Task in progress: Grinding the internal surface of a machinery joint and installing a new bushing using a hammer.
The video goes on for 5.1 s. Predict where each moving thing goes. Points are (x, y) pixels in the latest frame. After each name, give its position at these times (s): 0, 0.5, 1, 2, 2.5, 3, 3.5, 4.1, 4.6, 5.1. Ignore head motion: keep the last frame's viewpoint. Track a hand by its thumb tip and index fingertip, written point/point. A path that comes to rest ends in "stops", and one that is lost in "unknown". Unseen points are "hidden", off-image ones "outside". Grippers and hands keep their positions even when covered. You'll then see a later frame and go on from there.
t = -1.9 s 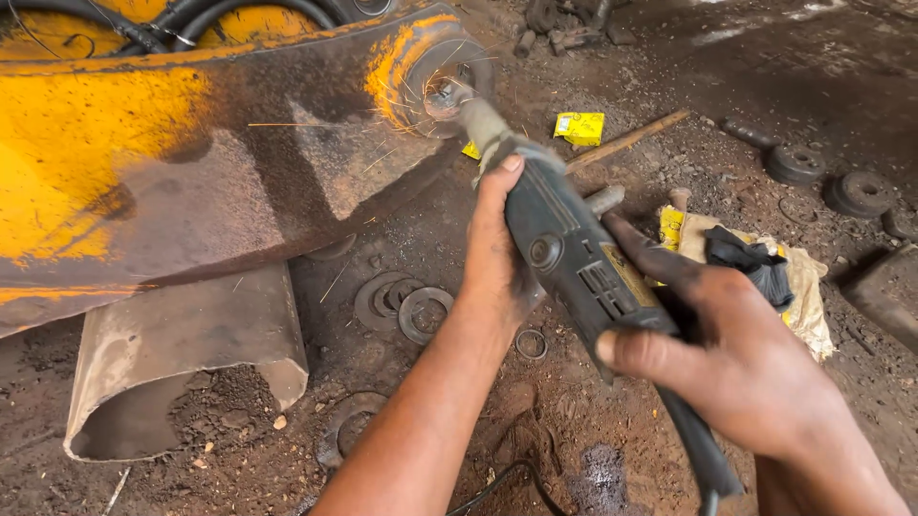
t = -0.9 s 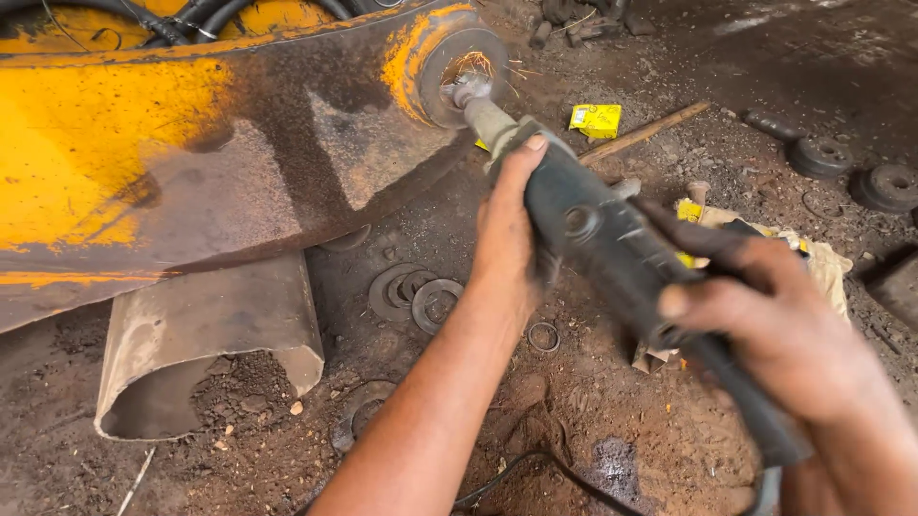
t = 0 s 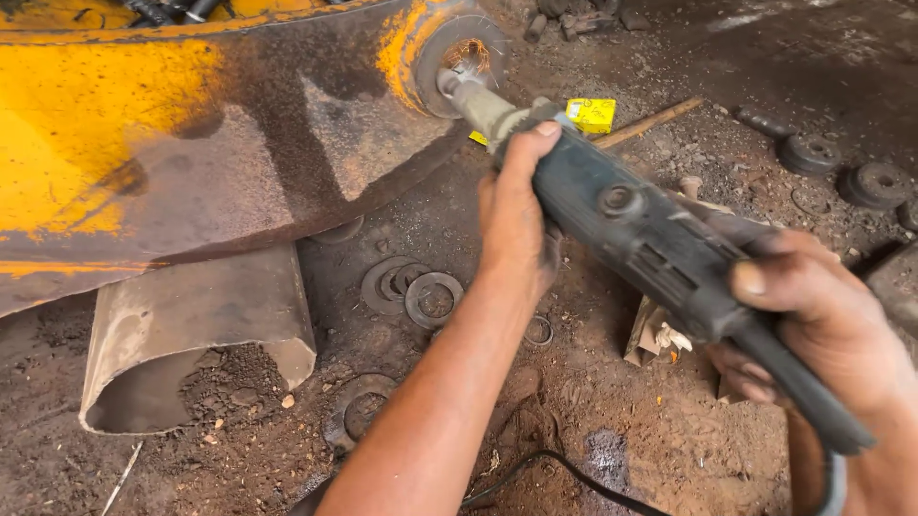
dark green corded die grinder: (617, 218) (620, 228) (619, 236) (576, 241) (561, 230) (545, 211) (569, 210) (589, 217) (564, 212) (595, 235)
left hand: (545, 132)/(548, 132) (552, 139)/(545, 140) (571, 144)/(559, 135) (541, 150)/(529, 139) (529, 132)/(525, 134) (519, 112)/(528, 128) (515, 112)/(518, 133) (539, 120)/(538, 135) (529, 118)/(544, 139) (547, 136)/(560, 146)
right hand: (744, 271)/(683, 284) (751, 282)/(663, 232) (724, 306)/(638, 231) (644, 297)/(595, 218) (614, 272)/(575, 222) (617, 235)/(541, 234) (658, 250)/(572, 235) (679, 273)/(600, 250) (625, 284)/(583, 235) (664, 326)/(632, 242)

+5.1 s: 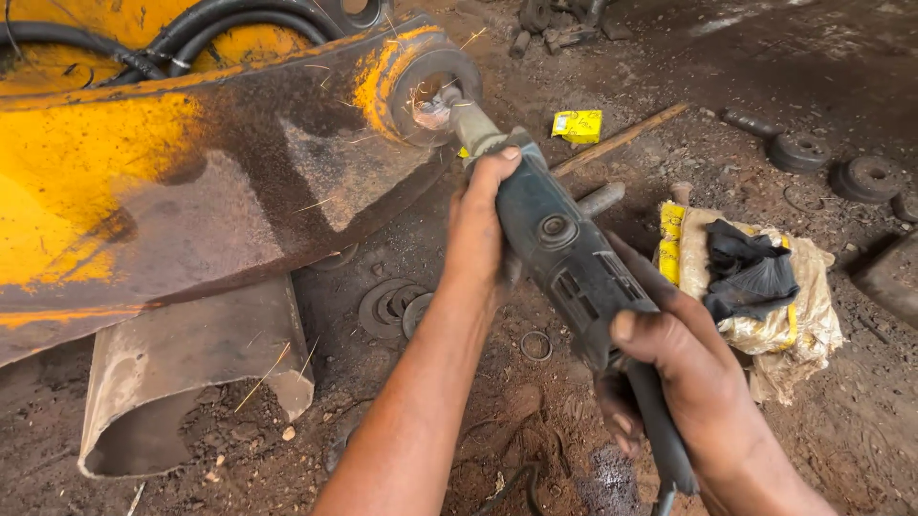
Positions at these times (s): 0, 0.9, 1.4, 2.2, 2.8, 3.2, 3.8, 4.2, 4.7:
dark green corded die grinder: (556, 247) (531, 224) (498, 224) (547, 197) (561, 224) (590, 230) (557, 231) (550, 218) (542, 201)
left hand: (503, 154)/(521, 162) (493, 136)/(509, 148) (454, 132)/(482, 140) (493, 122)/(498, 138) (504, 141)/(495, 138) (515, 149)/(503, 142) (499, 148)/(501, 151) (493, 139)/(502, 144) (493, 128)/(496, 147)
right hand: (619, 334)/(594, 251) (584, 285)/(555, 296) (521, 307)/(535, 247) (629, 215)/(578, 246) (656, 276)/(594, 260) (696, 279)/(637, 279) (627, 279)/(603, 301) (631, 250)/(596, 277) (620, 224)/(588, 262)

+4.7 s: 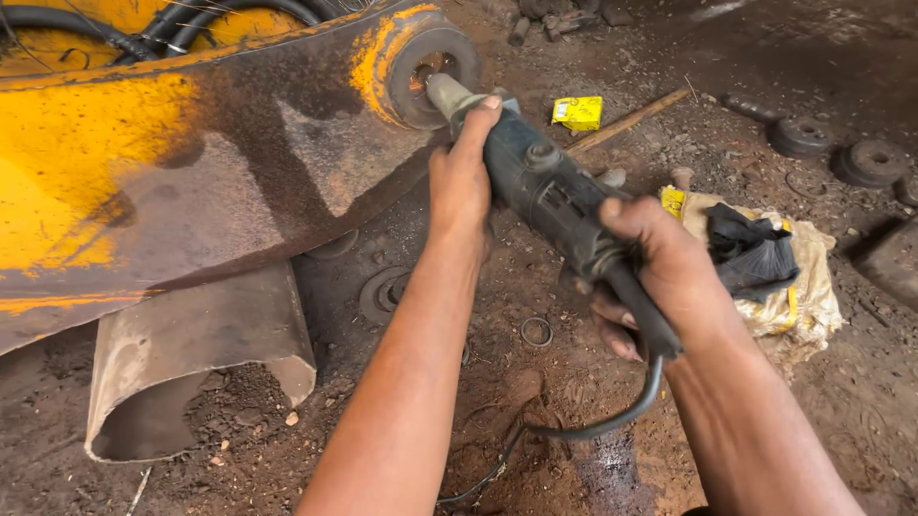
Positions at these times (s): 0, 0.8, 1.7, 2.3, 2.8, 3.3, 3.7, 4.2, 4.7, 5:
dark green corded die grinder: (539, 179) (541, 215) (522, 214) (508, 211) (526, 213) (537, 189) (547, 168) (524, 196) (502, 216) (512, 199)
left hand: (488, 105)/(493, 127) (501, 126)/(489, 129) (494, 126)/(488, 128) (477, 114)/(491, 137) (489, 120)/(483, 125) (483, 103)/(494, 129) (494, 102)/(508, 126) (490, 122)/(490, 131) (479, 135)/(482, 143) (482, 121)/(492, 145)
right hand: (618, 199)/(586, 239) (617, 270)/(563, 243) (583, 276)/(547, 242) (559, 258)/(532, 273) (592, 267)/(543, 262) (634, 203)/(581, 230) (674, 171)/(596, 194) (623, 233)/(545, 234) (584, 277)/(510, 279) (612, 248)/(533, 249)

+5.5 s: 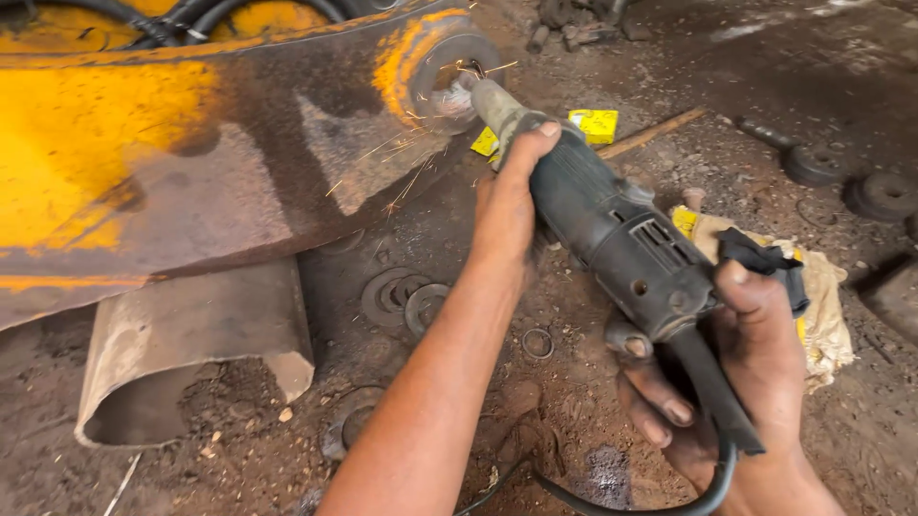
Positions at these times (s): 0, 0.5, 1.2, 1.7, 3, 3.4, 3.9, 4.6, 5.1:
dark green corded die grinder: (602, 222) (589, 241) (592, 237) (605, 245) (616, 244) (608, 249) (588, 243) (548, 230) (547, 214)
left hand: (543, 135)/(555, 147) (542, 149)/(570, 152) (542, 148)/(558, 154) (552, 155)/(568, 164) (551, 159)/(564, 161) (545, 157)/(553, 160) (538, 144)/(549, 142) (509, 139)/(533, 142) (507, 125)/(539, 127)
right hand: (726, 265)/(626, 269) (705, 311)/(623, 317) (707, 283)/(623, 301) (725, 293)/(652, 324) (744, 288)/(664, 314) (734, 288)/(646, 316) (700, 313)/(611, 329) (630, 284)/(571, 342) (624, 274)/(575, 312)

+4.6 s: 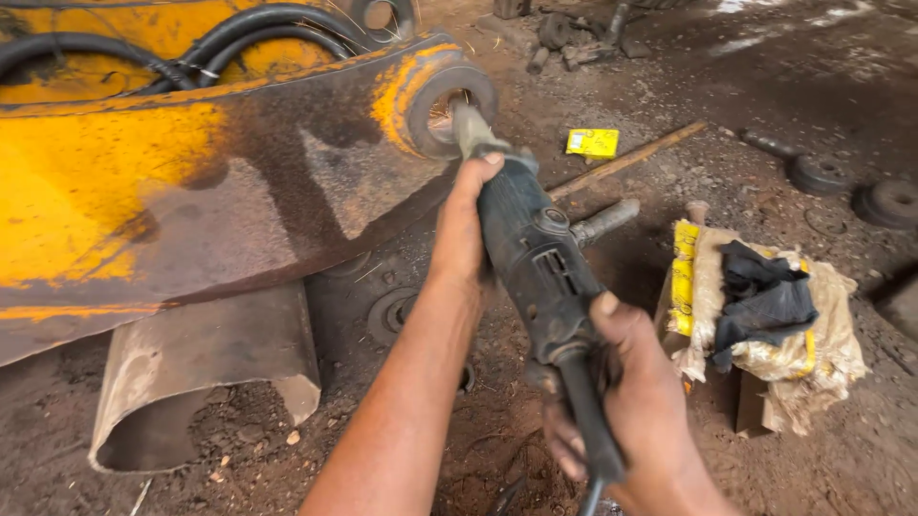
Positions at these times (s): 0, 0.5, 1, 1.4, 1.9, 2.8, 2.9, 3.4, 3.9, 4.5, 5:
dark green corded die grinder: (531, 247) (529, 231) (541, 257) (565, 253) (590, 253) (605, 264) (601, 268) (553, 253) (533, 247) (557, 248) (587, 268)
left hand: (490, 160)/(515, 163) (488, 147)/(521, 148) (483, 171)/(514, 161) (528, 183)/(515, 177) (543, 185)/(529, 174) (551, 189)/(539, 178) (554, 188)/(545, 181) (510, 177)/(519, 178) (488, 162)/(501, 163) (525, 168)/(531, 172) (545, 184)/(547, 189)
right hand: (610, 298)/(556, 356) (603, 288)/(558, 327) (631, 327)/(584, 329) (650, 302)/(604, 317) (701, 308)/(634, 323) (719, 326)/(645, 344) (706, 329)/(631, 343) (648, 307)/(596, 333) (609, 306)/(569, 310) (632, 289)/(599, 339) (678, 312)/(639, 346)

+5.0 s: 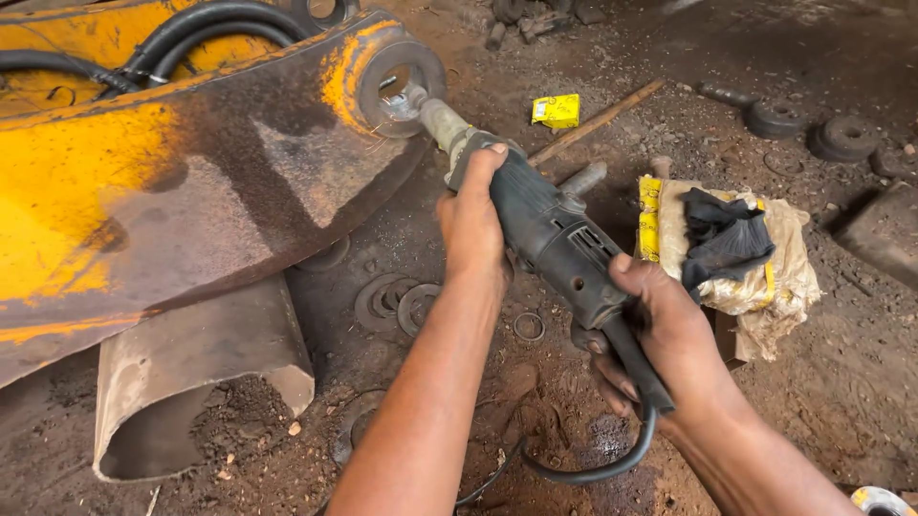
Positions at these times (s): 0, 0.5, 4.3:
small yellow cardboard box: (458, 131) (458, 131) (474, 159)
left hand: (494, 151)/(501, 157) (501, 158)/(502, 166) (240, 53)/(238, 68)
right hand: (624, 256)/(595, 293) (638, 257)/(614, 322) (474, 167)/(476, 145)

